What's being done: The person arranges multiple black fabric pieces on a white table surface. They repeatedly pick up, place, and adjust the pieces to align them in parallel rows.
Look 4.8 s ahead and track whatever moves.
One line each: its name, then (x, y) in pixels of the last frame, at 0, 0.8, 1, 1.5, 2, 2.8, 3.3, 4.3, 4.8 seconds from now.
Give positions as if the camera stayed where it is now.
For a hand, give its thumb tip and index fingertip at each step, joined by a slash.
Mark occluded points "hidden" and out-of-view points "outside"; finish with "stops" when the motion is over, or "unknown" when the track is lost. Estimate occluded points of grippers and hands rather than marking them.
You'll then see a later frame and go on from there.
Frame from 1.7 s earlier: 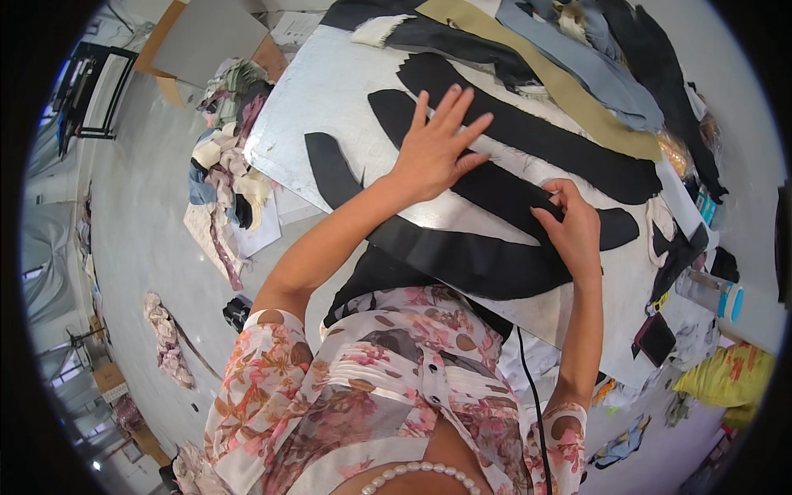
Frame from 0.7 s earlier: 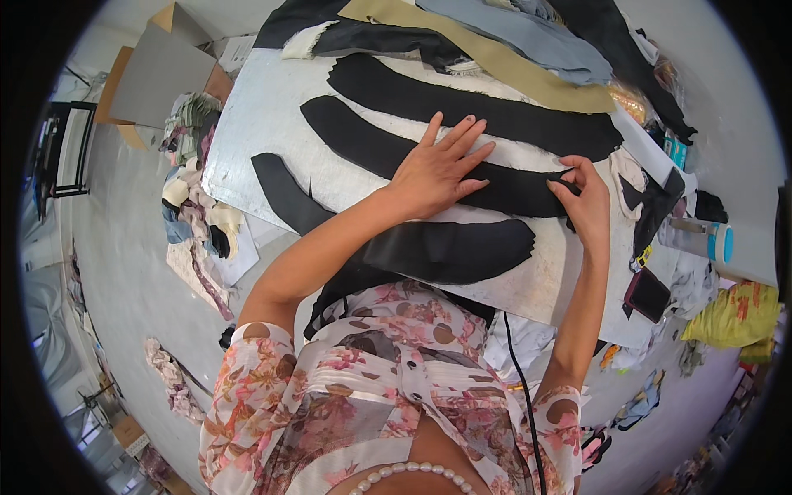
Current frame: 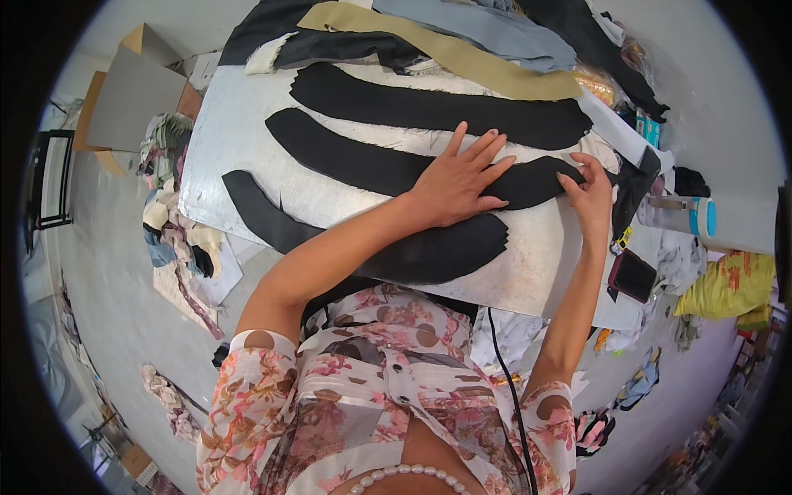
stack of dark interfacing strips: (374, 261) (374, 261) (370, 247) (408, 228) stops
long sheer black interfacing strip: hidden hidden hidden (400, 233) (377, 245) (377, 245) (365, 242) (459, 229) (607, 283)
left hand: (503, 203)/(510, 156) (486, 173)/(488, 135) (295, 150)/(293, 130) (366, 211)/(361, 175) (233, 190)/(236, 173) (295, 179)/(283, 152) (306, 183)/(285, 153) (357, 227)/(363, 207) (347, 227)/(355, 208)
right hand: (558, 178)/(570, 157) (506, 162)/(509, 155) (395, 228)/(393, 211) (500, 259)/(490, 236) (345, 228)/(345, 218) (323, 190)/(327, 186) (327, 182)/(330, 183) (546, 166)/(515, 160) (709, 324)/(706, 321)

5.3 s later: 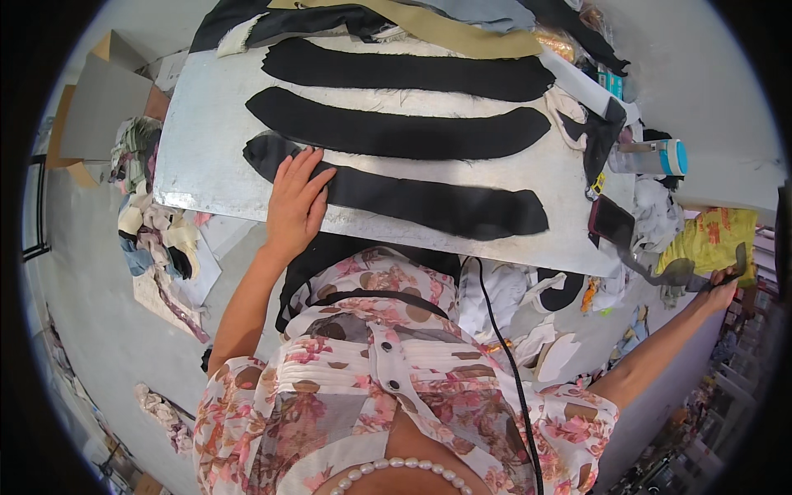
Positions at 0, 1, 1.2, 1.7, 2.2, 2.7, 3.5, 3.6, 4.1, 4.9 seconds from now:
long sheer black interfacing strip: (668, 276) (413, 143) (400, 139) (369, 140) (373, 136) (394, 138) (396, 137) (396, 137) (382, 139) (364, 138)
left hand: (319, 190)/(330, 170) (332, 102)/(350, 97) (300, 112)/(306, 117) (268, 107)/(264, 119) (283, 100)/(268, 86) (323, 108)/(309, 73) (325, 111)/(309, 73) (334, 110)/(321, 68) (442, 173)/(460, 124) (440, 179)/(455, 125)
right hand: (738, 274)/(733, 266) (456, 180)/(449, 143) (465, 170)/(459, 149) (447, 149)/(455, 163) (440, 137)/(457, 153) (499, 146)/(500, 141) (516, 137)/(527, 118) (514, 138)/(527, 118) (528, 133)/(543, 115) (499, 131)/(516, 101)

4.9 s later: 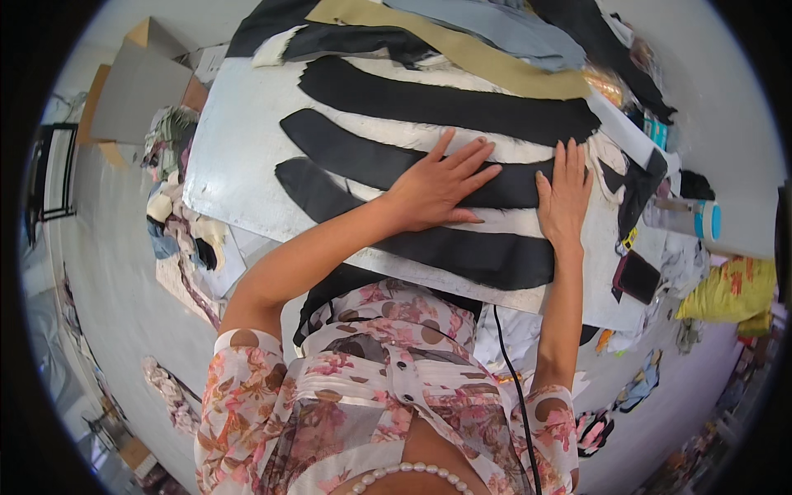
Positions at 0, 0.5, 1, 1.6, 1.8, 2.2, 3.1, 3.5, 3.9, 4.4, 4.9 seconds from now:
curved black fabric strip: (448, 106) (448, 106) (468, 106) (464, 107) (465, 108) (432, 105) (438, 92) (485, 86) (466, 182) (420, 170) (425, 172)
left hand: (474, 219)/(496, 165) (482, 221)/(498, 170) (336, 123)/(340, 119) (314, 75)/(323, 74) (319, 75)/(331, 74) (306, 61)/(320, 66) (363, 30)/(376, 34) (381, 32)/(376, 31) (345, 113)/(334, 129) (306, 120)/(296, 138) (352, 125)/(345, 93)
right hand: (539, 174)/(561, 144) (410, 90)/(412, 82) (348, 74)/(352, 74) (356, 58)/(358, 55) (352, 53)/(355, 50) (365, 54)/(366, 55) (396, 37)/(388, 2) (532, 113)/(525, 81) (552, 232)/(550, 189) (475, 196)/(473, 160) (476, 184)/(472, 147)

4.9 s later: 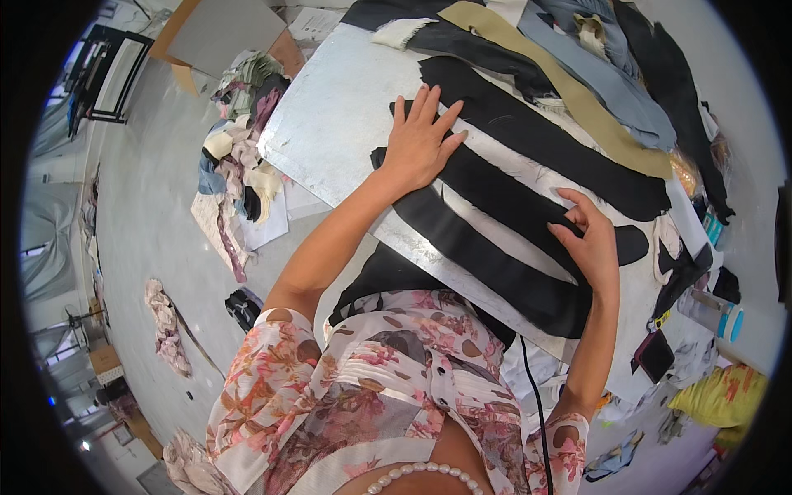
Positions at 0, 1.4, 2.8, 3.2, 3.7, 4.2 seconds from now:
curved black fabric strip: (505, 200) (494, 189) (497, 195) stops
short sheer black interfacing strip: hidden (430, 213) (430, 213) (411, 202) (458, 196) (593, 272)
left hand: (459, 134)/(460, 101) (568, 238)/(590, 202) (452, 148)/(461, 122) (388, 159)/(385, 137) (400, 166)/(400, 129) (395, 163)/(392, 126)
right hand: (553, 229)/(561, 194) (593, 237)/(609, 205) (480, 212)/(485, 205) (425, 180)/(429, 180) (498, 178)/(493, 172) (659, 293)/(661, 266)

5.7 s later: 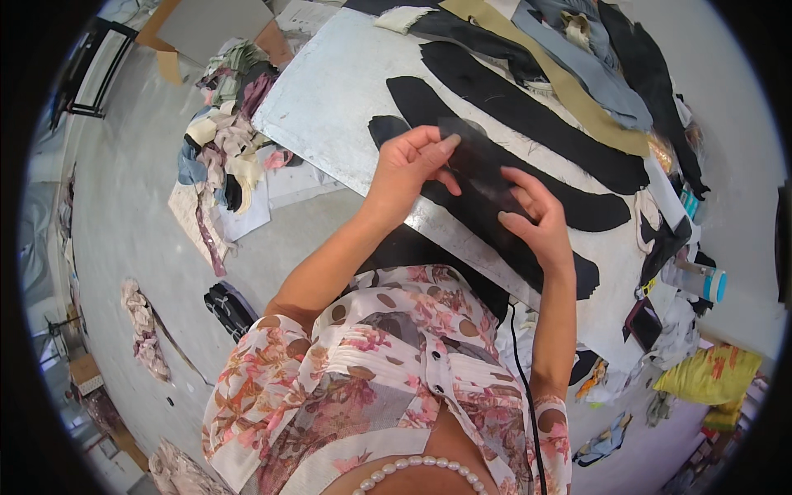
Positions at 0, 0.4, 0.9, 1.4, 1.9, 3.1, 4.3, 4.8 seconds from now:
short sheer black interfacing strip: (485, 167) (463, 155) (454, 136) (465, 148) (469, 150) (452, 134) stops
short sheer black interfacing strip: hidden hidden hidden hidden hidden (517, 251) (553, 256) (629, 319)
left hand: (447, 141)/(458, 147) (413, 103)/(410, 108) (400, 93)/(390, 93) (443, 107)/(442, 78) (468, 126)/(468, 88) (467, 191)/(487, 170) (461, 225)/(480, 206) (449, 223)/(473, 205)
right hand: (498, 216)/(506, 170) (511, 194)/(515, 169) (501, 168)/(509, 145) (498, 174)/(507, 143) (511, 176)/(523, 144) (514, 222)/(522, 217) (577, 256)/(576, 256) (666, 347)/(665, 339)

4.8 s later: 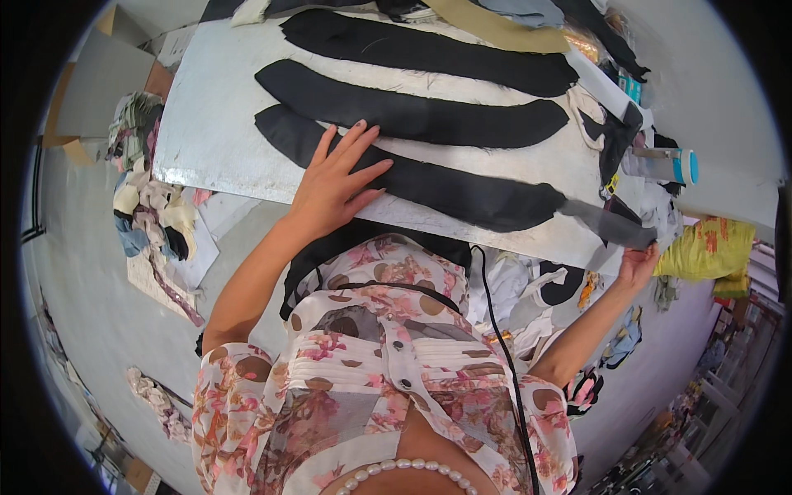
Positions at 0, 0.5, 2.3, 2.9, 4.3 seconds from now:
short sheer black interfacing strip: (606, 223) (615, 170) (475, 180) (482, 143) (491, 130)
left hand: (370, 193)/(387, 165) (463, 173)/(474, 142) (440, 150)/(443, 147) (420, 131)/(412, 132) (426, 184)/(440, 133)
right hand: (655, 242)/(651, 234) (621, 180)/(617, 176) (468, 173)/(457, 128) (519, 163)/(515, 138) (532, 126)/(529, 101)

